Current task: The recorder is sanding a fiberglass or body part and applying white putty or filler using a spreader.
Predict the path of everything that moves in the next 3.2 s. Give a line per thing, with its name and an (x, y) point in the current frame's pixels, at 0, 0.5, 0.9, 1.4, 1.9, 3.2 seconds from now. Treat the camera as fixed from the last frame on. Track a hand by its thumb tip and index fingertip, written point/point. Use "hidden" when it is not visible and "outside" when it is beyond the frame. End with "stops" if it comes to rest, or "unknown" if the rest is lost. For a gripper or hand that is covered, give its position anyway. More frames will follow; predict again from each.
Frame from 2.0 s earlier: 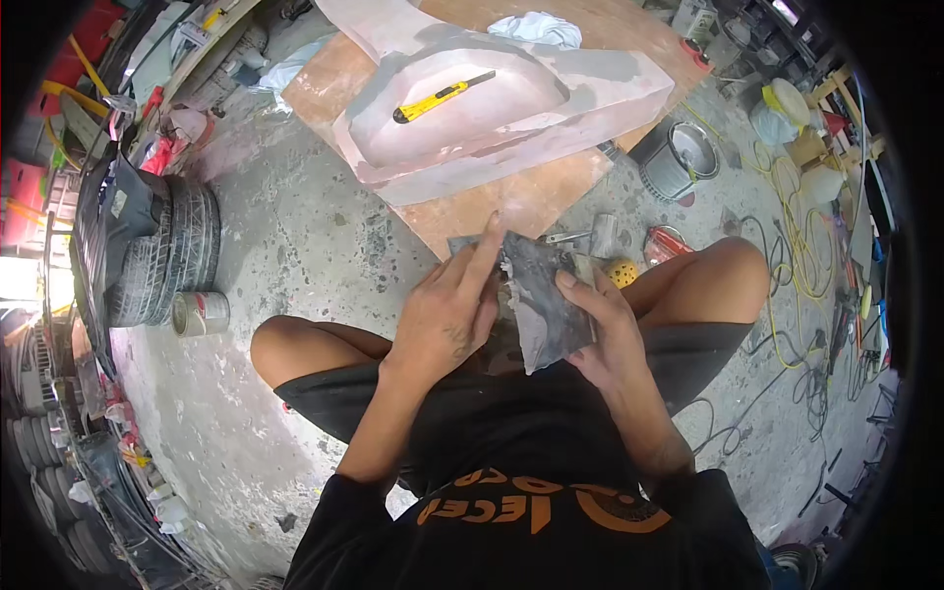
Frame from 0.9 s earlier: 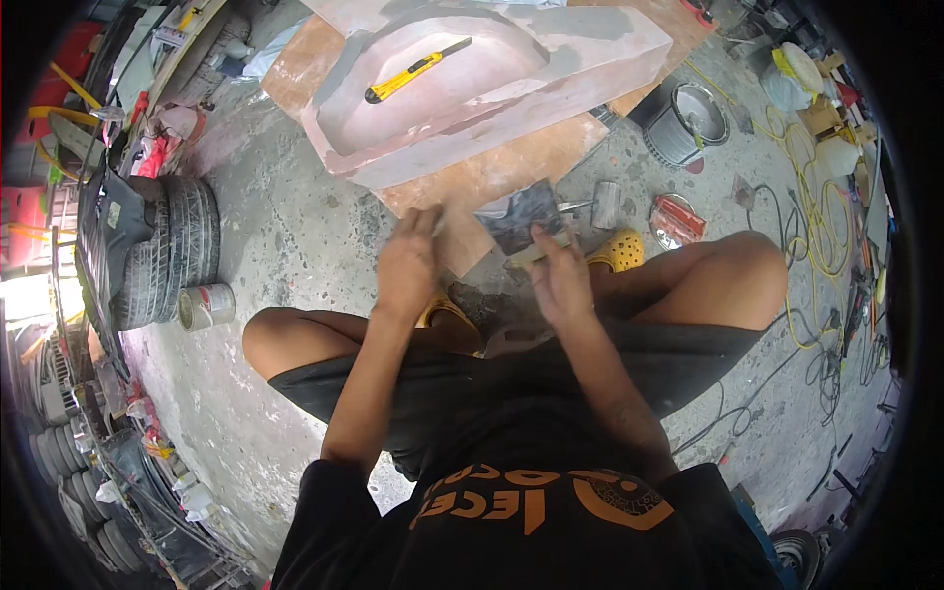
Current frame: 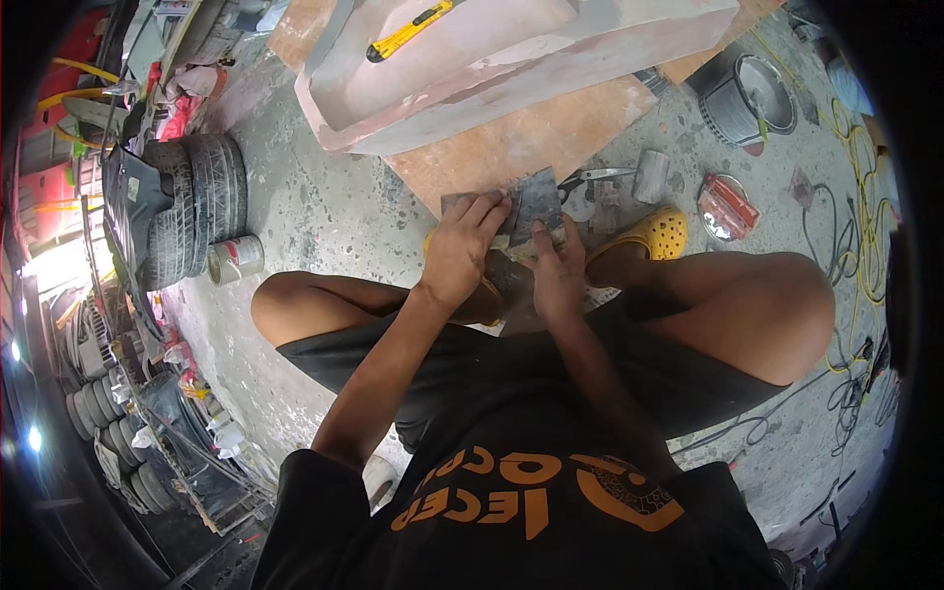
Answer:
metal putty spreader with yellowish grip: (535, 205) (541, 196) (538, 222) (607, 164) (535, 171) (545, 192)
metal putty spreader with yellowish grip: (472, 211) (486, 188) (357, 214) (543, 175) (343, 240) (483, 204)
left hand: (485, 235)/(508, 201) (513, 216)/(531, 182) (358, 233)/(349, 206) (521, 149)/(519, 141) (335, 232)/(333, 224) (513, 221)/(522, 189)
right hand: (535, 222)/(546, 210) (540, 218)/(543, 206) (555, 233)/(558, 217) (621, 194)/(648, 166) (575, 196)/(558, 180) (555, 212)/(582, 169)

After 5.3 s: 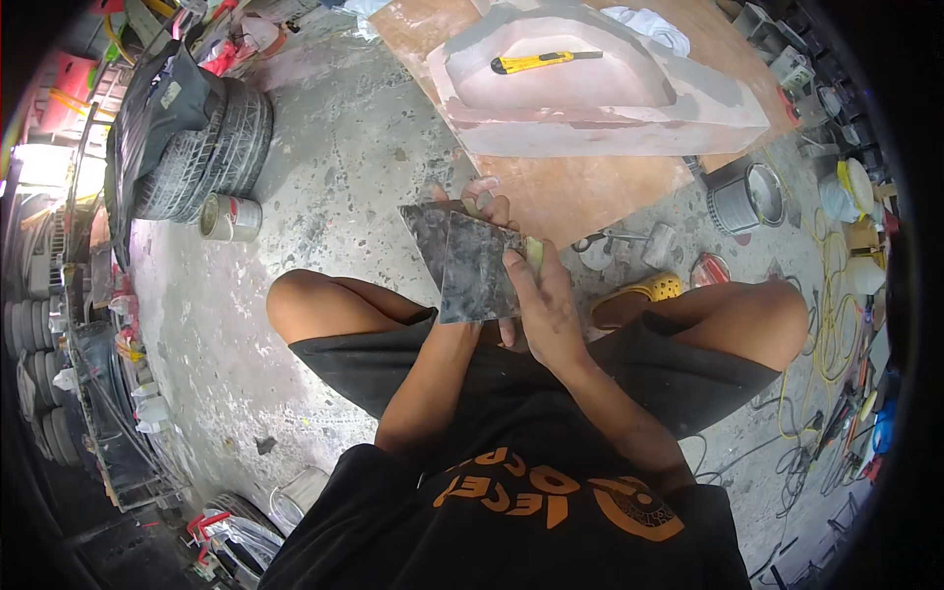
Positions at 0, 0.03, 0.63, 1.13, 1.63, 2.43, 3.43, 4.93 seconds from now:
metal putty spreader with yellowish grip: (487, 268) (484, 269) (491, 264) (563, 204) (660, 222) (659, 237) (675, 229) (590, 256)
metal putty spreader with yellowish grip: (428, 233) (426, 237) (499, 334) (485, 225) (554, 205) (564, 205) (554, 216) (441, 52)
yellow utility knife: (535, 60) (535, 60) (535, 60) (535, 60) (535, 60) (525, 24) (569, 248) (364, 148)
left hand: (436, 194)/(491, 187) (434, 199)/(488, 191) (499, 223)/(500, 198) (429, 203)/(453, 201) (526, 224)/(530, 238) (529, 41)/(509, 33) (570, 257)/(562, 219) (350, 87)/(368, 99)
right hand: (511, 255)/(513, 247) (508, 255)/(513, 246) (513, 242)/(512, 240) (581, 211)/(590, 214) (681, 246)/(679, 244) (678, 244)/(676, 232) (694, 239)/(698, 227) (607, 264)/(606, 248)

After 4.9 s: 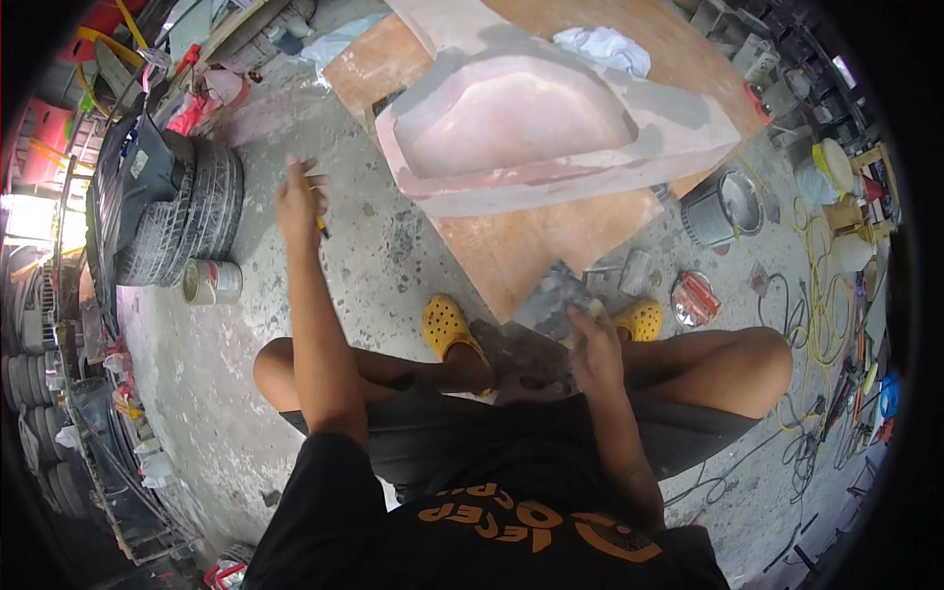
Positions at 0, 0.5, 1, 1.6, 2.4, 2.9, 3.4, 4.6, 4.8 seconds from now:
metal putty spreader with yellowish grip: (558, 304) (546, 292) (517, 297) (517, 292) (518, 291) (512, 299) (515, 296) (529, 275) (522, 280)
yellow utility knife: (320, 218) (470, 320) (464, 330) (463, 331) (449, 302) (464, 334) (463, 304) (451, 318) (479, 326)
left hand: (297, 158)/(318, 164) (478, 327)/(466, 331) (476, 328)/(460, 336) (483, 325)/(464, 330) (470, 294)/(450, 310) (486, 332)/(457, 341) (487, 305)/(467, 308) (465, 310)/(457, 323) (494, 325)/(476, 335)
right hand: (576, 310)/(574, 291) (554, 302)/(560, 285) (531, 311)/(520, 311) (527, 306)/(515, 307) (530, 306)/(520, 304) (526, 307)/(524, 307) (528, 306)/(526, 309) (544, 294)/(534, 298) (535, 301)/(527, 310)

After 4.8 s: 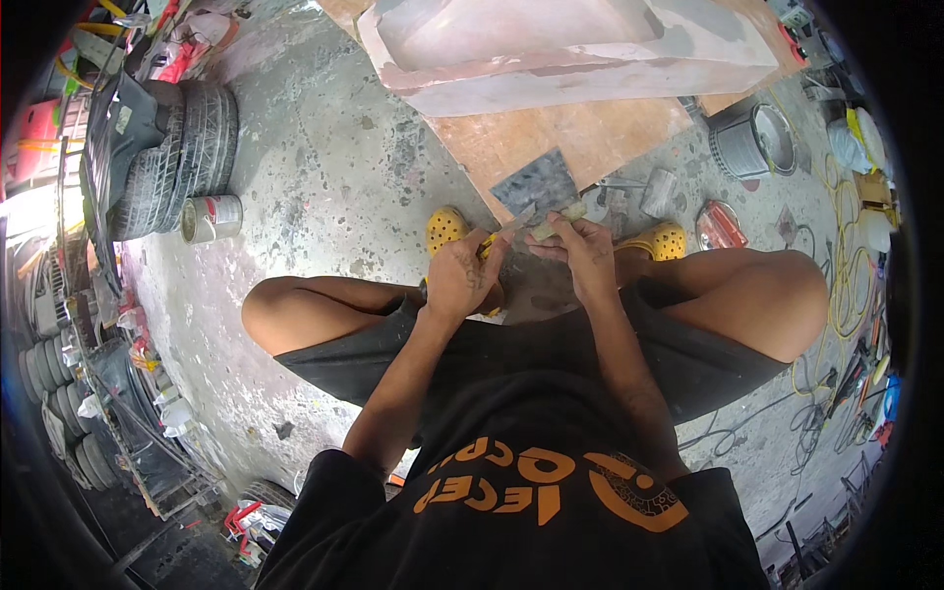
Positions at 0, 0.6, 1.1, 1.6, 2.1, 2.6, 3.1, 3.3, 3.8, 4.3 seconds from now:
metal putty spreader with yellowish grip: (538, 192) (555, 191) (547, 195) (548, 196) (534, 231) (535, 231) (585, 176) (575, 163) (591, 155) (591, 155)
yellow utility knife: (490, 240) (481, 236) (474, 233) (478, 205) (474, 239) (469, 213) (452, 213) (454, 213) (458, 212) (347, 106)
left hand: (506, 239)/(487, 250) (428, 202)/(437, 227) (491, 232)/(470, 240) (503, 207)/(477, 213) (495, 240)/(468, 250) (491, 207)/(462, 223) (444, 170)/(475, 214) (411, 180)/(424, 203) (458, 168)/(488, 206) (356, 81)/(365, 102)
right hand: (553, 215)/(544, 224) (569, 220)/(566, 200) (570, 211)/(592, 190) (570, 212)/(571, 203) (560, 233)/(559, 211) (564, 234)/(563, 213) (608, 196)/(612, 180) (592, 188)/(603, 173) (612, 196)/(650, 174) (528, 212)/(529, 200)

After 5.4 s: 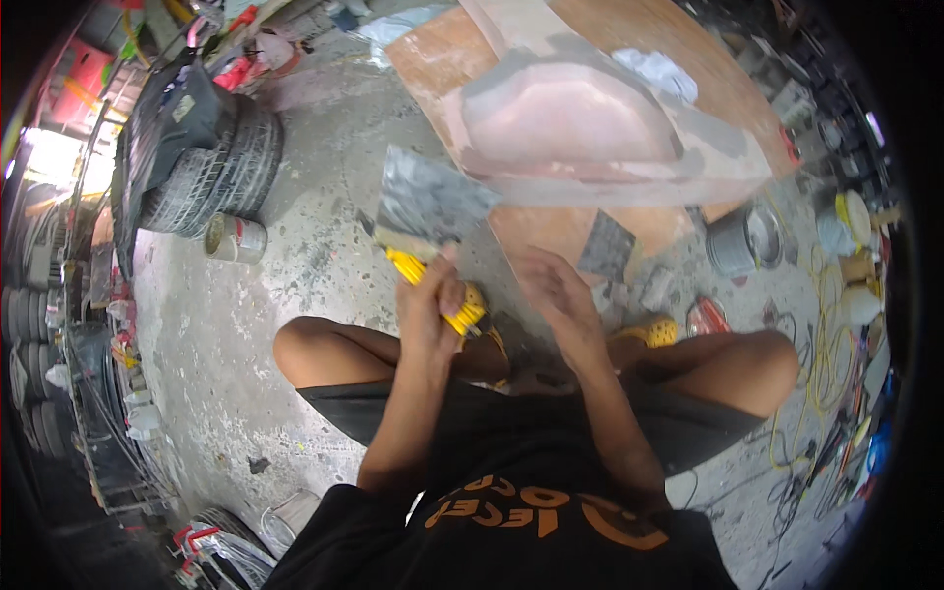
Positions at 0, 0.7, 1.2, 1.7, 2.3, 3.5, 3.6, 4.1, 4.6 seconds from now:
metal putty spreader with yellowish grip: (428, 202) (535, 323) (531, 295) (548, 273) (552, 270) (558, 274) (555, 277) (552, 280) (544, 291)
yellow utility knife: (423, 280) (354, 436) (293, 433) (372, 336) (505, 313) (491, 308) (497, 313) (500, 285) (500, 311)
left hand: (450, 249)/(443, 256) (347, 408)/(356, 396) (289, 407)/(288, 392) (362, 312)/(385, 319) (514, 314)/(498, 324) (505, 311)/(485, 320) (510, 316)/(489, 324) (514, 289)/(492, 295) (512, 314)/(489, 322)
right hand: (526, 284)/(524, 261) (560, 307)/(554, 304) (550, 311)/(553, 293) (567, 305)/(562, 287) (563, 295)/(587, 260) (572, 290)/(589, 250) (568, 289)/(585, 251) (565, 291)/(581, 252) (561, 297)/(576, 265)

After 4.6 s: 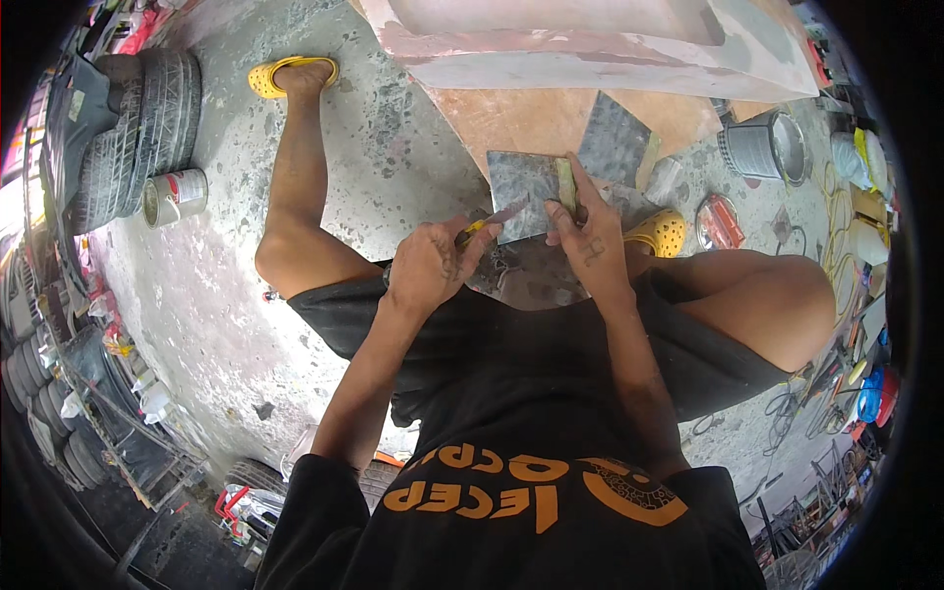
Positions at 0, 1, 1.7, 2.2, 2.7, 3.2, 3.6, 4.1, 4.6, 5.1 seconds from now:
metal putty spreader with yellowish grip: (529, 193) (574, 218) (543, 182) (543, 179) (542, 179) (541, 189) (537, 193) (538, 194) (527, 200) (515, 202)
yellow utility knife: (475, 227) (451, 212) (473, 224) (491, 233) (472, 203) (477, 237) (483, 226) (483, 192) (480, 186) (470, 177)
left hand: (490, 231)/(464, 241) (454, 170)/(474, 206) (413, 201)/(416, 222) (502, 237)/(478, 252) (489, 209)/(464, 218) (489, 248)/(471, 246) (500, 239)/(475, 236) (503, 203)/(469, 208) (503, 194)/(468, 204) (494, 183)/(453, 192)
right hand: (553, 206)/(570, 162) (593, 231)/(612, 178) (589, 211)/(576, 192) (565, 206)/(576, 173) (564, 206)/(580, 167) (566, 201)/(582, 168) (564, 199)/(578, 168) (562, 198)/(577, 165) (556, 210)/(563, 180) (539, 222)/(559, 202)

